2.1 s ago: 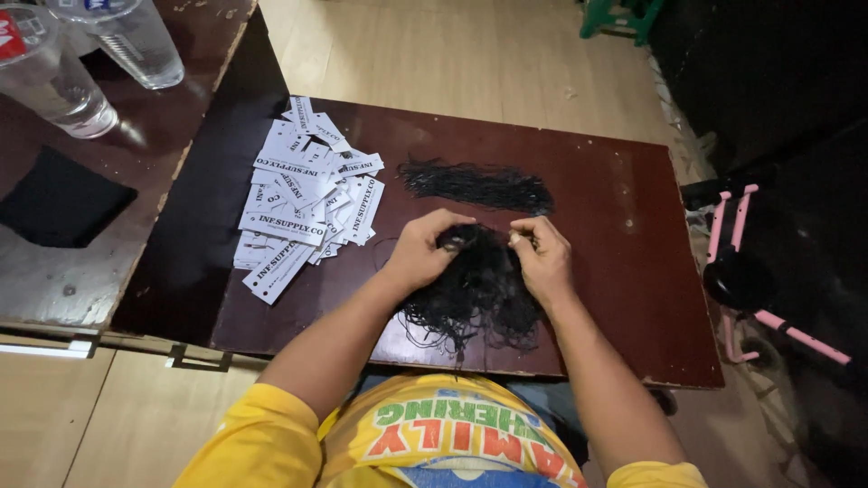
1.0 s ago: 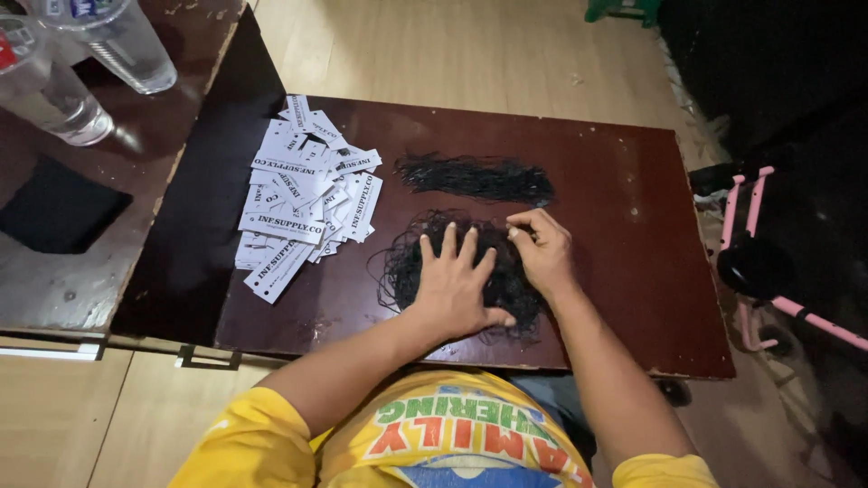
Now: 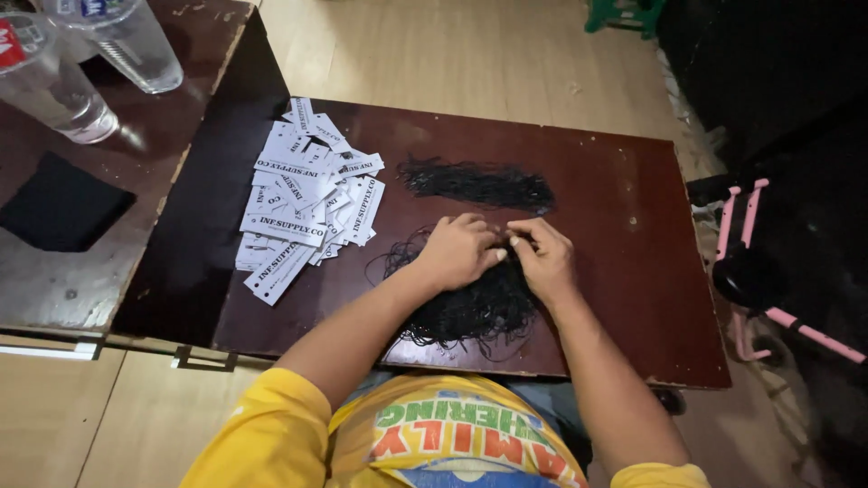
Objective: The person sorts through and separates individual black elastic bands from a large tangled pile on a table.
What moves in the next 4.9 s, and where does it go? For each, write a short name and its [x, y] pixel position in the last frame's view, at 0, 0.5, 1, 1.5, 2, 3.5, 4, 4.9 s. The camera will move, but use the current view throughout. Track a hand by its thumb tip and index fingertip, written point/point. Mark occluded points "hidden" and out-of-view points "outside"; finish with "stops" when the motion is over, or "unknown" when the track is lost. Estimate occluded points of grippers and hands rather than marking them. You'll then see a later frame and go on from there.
single black elastic band: hidden [503, 244] [498, 218] [501, 236] [505, 221] [507, 240] [490, 208] [483, 217]
left hand: [504, 255]/[493, 245] [498, 253]/[495, 244] [451, 210]/[454, 215] [487, 243]/[481, 198] [468, 217]/[473, 223] [511, 243]/[512, 252] [440, 197]/[434, 197] [408, 203]/[414, 195]
right hand: [513, 240]/[508, 227] [514, 235]/[513, 229] [552, 225]/[550, 219] [522, 235]/[509, 232] [543, 223]/[536, 218] [514, 237]/[510, 232] [547, 221]/[546, 214] [563, 229]/[558, 218]

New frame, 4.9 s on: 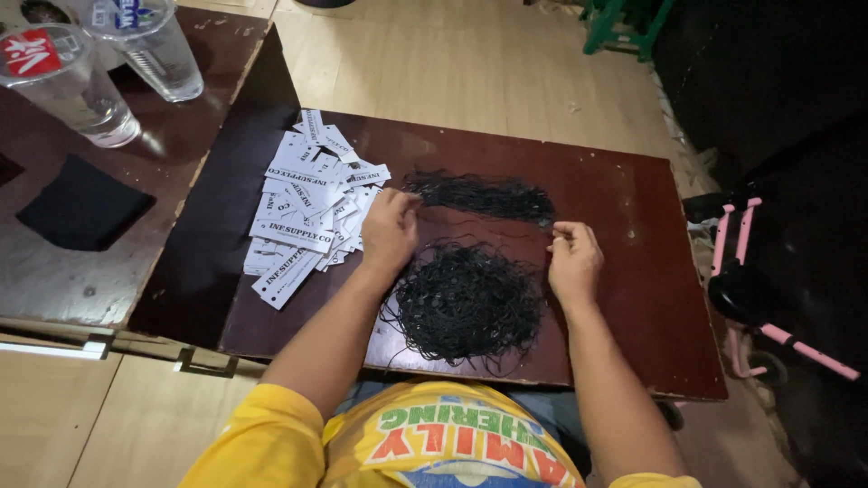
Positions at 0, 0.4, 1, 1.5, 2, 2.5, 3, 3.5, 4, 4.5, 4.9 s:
left hand: [412, 212]/[417, 205] [444, 239]/[442, 224] [464, 246]/[459, 225] [465, 251]/[456, 225] [473, 267]/[468, 233] [470, 262]/[473, 234] [471, 260]/[477, 231] [469, 251]/[476, 231] [469, 258]/[471, 240] [467, 264]/[462, 257] [463, 241]/[457, 239]
right hand: [561, 240]/[557, 229] [543, 247]/[534, 240] [538, 247]/[535, 233] [534, 247]/[534, 235] [506, 254]/[502, 229] [506, 258]/[499, 238] [524, 264]/[516, 255] [520, 256]/[523, 256] [517, 263]/[521, 262] [501, 256]/[496, 245] [493, 261]/[492, 257]

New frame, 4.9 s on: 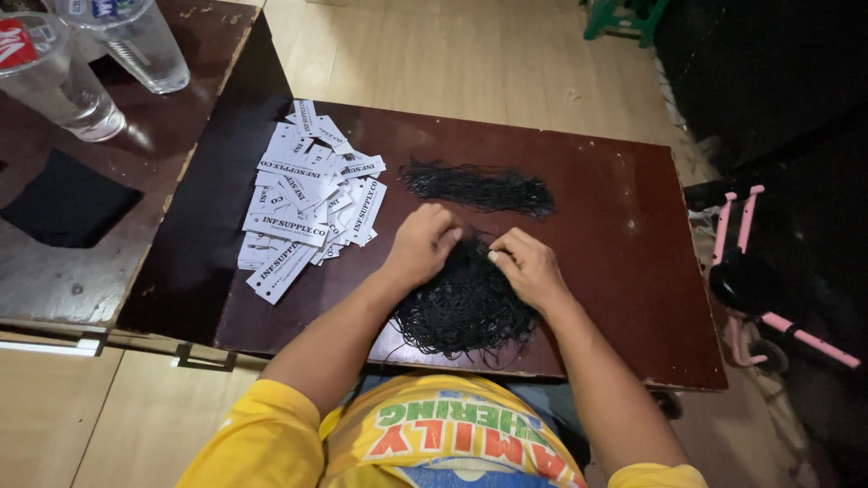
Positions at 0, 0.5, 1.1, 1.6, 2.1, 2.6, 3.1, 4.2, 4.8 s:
left hand: [462, 233]/[455, 231] [480, 270]/[468, 256] [468, 257]/[454, 249] [491, 253]/[493, 216] [509, 267]/[513, 217] [495, 259]/[495, 252] [495, 261]/[492, 242] [481, 250]/[477, 253] [492, 262]/[492, 254]
right hand: [493, 253]/[491, 249] [539, 236]/[531, 227] [532, 266]/[525, 256] [535, 239]/[529, 226] [501, 244]/[496, 239] [521, 236]/[518, 232] [518, 239]/[521, 236] [509, 246]/[504, 250] [497, 257]/[498, 263]

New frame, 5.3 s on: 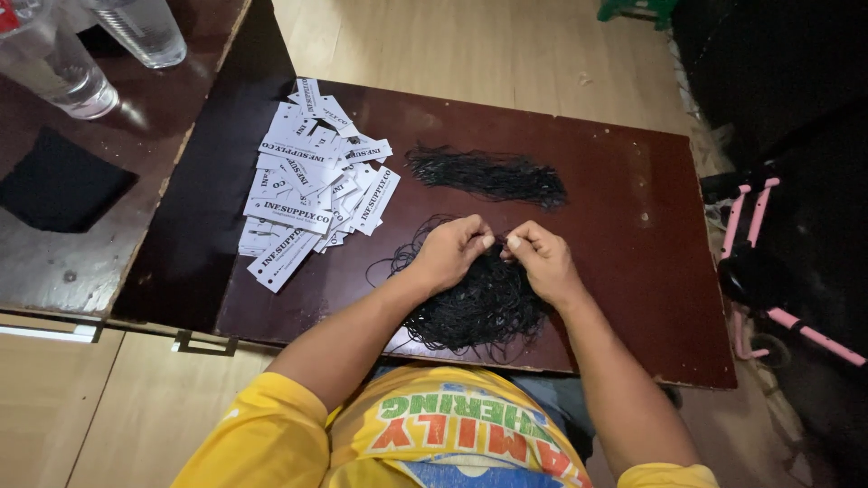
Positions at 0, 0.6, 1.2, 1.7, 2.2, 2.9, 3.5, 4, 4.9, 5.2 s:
single black elastic band: [499, 240] [499, 240] [505, 240] [501, 234] [515, 231] [506, 223] [518, 233] [512, 223] [512, 242] [512, 217]
left hand: [491, 241]/[488, 238] [489, 241]/[498, 235] [486, 236]/[489, 239] [478, 228]/[481, 225] [487, 246]/[496, 235] [476, 221]/[479, 228] [493, 253]/[495, 245] [478, 232]/[480, 230] [499, 244]/[501, 241] [474, 215]/[478, 219]
right hand: [510, 239]/[504, 244] [515, 233]/[508, 235] [527, 227]/[522, 230] [528, 232]/[525, 233] [546, 222]/[540, 212] [544, 225]/[534, 218] [549, 222]/[540, 213] [553, 221]/[545, 213] [526, 229]/[520, 230] [556, 219]/[554, 212]

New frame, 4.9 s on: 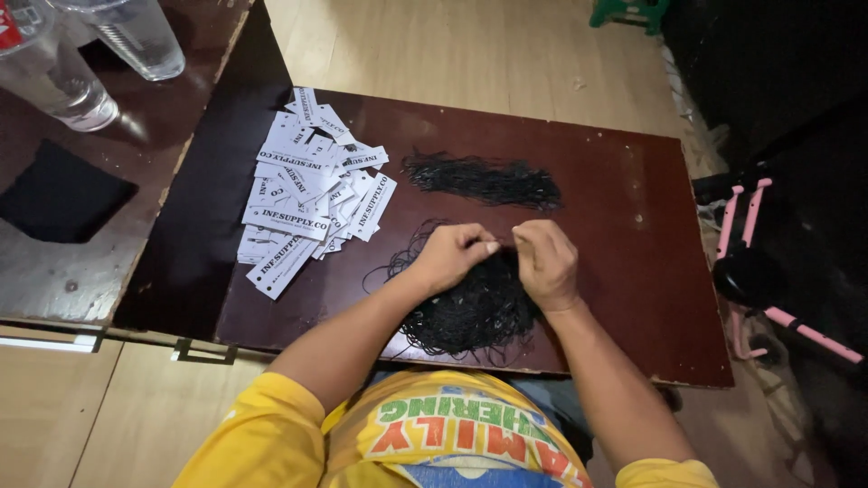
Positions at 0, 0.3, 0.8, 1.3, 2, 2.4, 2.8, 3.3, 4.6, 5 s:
single black elastic band: [507, 244] [507, 220] [499, 212] [489, 206] [487, 215] [487, 206] [484, 209] [485, 208] [484, 211] hidden
left hand: [495, 247]/[497, 244] [469, 218]/[473, 222] [449, 199]/[453, 208] [434, 202]/[428, 201] [434, 207]/[424, 204] [427, 204]/[422, 196] [422, 209]/[424, 203] [430, 216]/[431, 202] [447, 216]/[430, 187] [446, 214]/[432, 186]
right hand: [521, 232]/[514, 232] [550, 221]/[548, 215] [559, 219]/[555, 210] [551, 220]/[549, 214] [540, 226]/[542, 220] [555, 220]/[552, 213] [552, 232]/[541, 222] [546, 233]/[535, 222] [513, 239]/[515, 219] [505, 252]/[499, 239]

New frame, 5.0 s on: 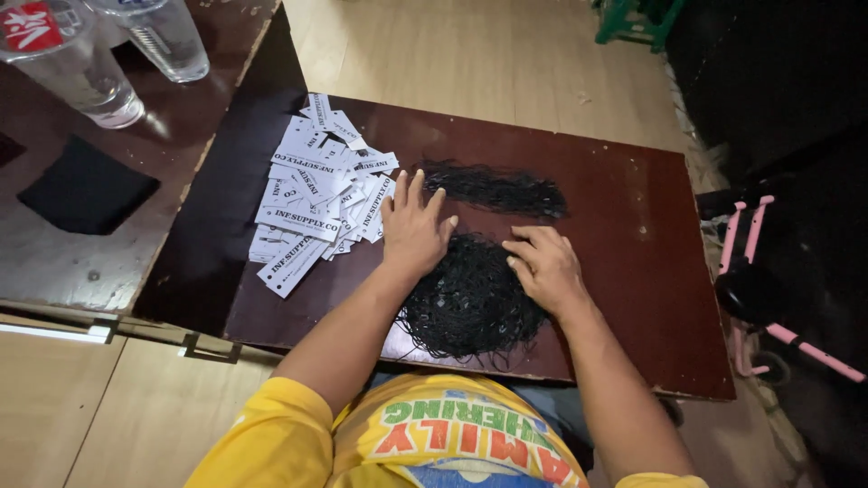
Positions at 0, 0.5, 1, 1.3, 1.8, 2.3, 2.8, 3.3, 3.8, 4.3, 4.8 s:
single black elastic band: hidden hidden hidden hidden [511, 251] [510, 238] [511, 243] [519, 238] [523, 227] [509, 219] [503, 241]
left hand: [454, 220]/[442, 192] [480, 262]/[470, 247] [487, 251]/[485, 231] [512, 266]/[512, 220] [505, 263]/[505, 251] [488, 239]/[489, 243] [503, 255]/[503, 214] [496, 245]/[492, 248] [478, 240]/[482, 227] [465, 221]/[467, 203] [474, 236]/[481, 216]
right hand: [511, 259]/[505, 246] [513, 257]/[516, 254] [513, 254]/[516, 250] [512, 251]/[511, 250] [516, 246]/[515, 239] [528, 240]/[529, 228] [522, 243]/[518, 237] [543, 231]/[543, 230] [565, 229]/[565, 228] [557, 230]/[556, 229] [527, 244]/[526, 241]

